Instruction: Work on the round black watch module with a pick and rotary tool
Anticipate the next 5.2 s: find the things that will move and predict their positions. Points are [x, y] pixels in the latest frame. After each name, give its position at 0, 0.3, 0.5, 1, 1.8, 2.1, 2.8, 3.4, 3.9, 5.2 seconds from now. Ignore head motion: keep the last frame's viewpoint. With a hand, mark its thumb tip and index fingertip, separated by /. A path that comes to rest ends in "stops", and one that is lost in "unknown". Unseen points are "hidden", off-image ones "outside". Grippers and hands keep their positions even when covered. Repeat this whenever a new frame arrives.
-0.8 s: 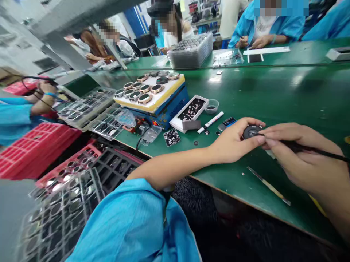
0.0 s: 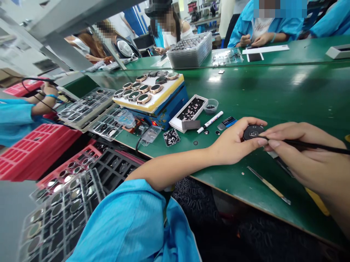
long thin black pick: [307, 145] [307, 145] [306, 145] [297, 144] [300, 143] [303, 145] [306, 144] [298, 144] [308, 145] [308, 145]
left hand: [277, 147]/[265, 126] [279, 148]/[263, 129] [279, 150]/[263, 129] [279, 149]/[265, 131] [274, 153]/[264, 135] [275, 153]/[265, 135] [272, 148]/[260, 133] [269, 148]/[258, 133] [271, 147]/[262, 133] [270, 151]/[262, 135]

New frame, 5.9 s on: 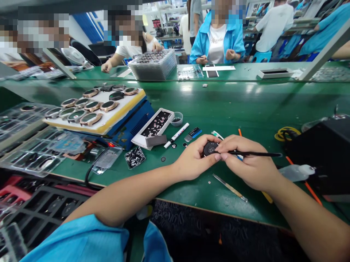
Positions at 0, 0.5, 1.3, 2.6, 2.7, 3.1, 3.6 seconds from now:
round black watch module: [211, 149] [211, 149] [208, 145] [204, 139] [205, 140] [206, 141] [202, 134]
long thin black pick: [248, 154] [248, 151] [255, 140] [253, 136] [254, 137] [255, 137] [238, 141]
left hand: [224, 159]/[220, 144] [228, 164]/[219, 145] [225, 161]/[216, 137] [222, 151]/[210, 130] [222, 152]/[210, 131] [223, 154]/[212, 133] [217, 147]/[207, 125]
right hand: [223, 152]/[220, 157] [224, 152]/[222, 158] [230, 140]/[232, 138] [230, 137]/[234, 133] [230, 137]/[234, 134] [229, 137]/[232, 135] [226, 138]/[220, 142]

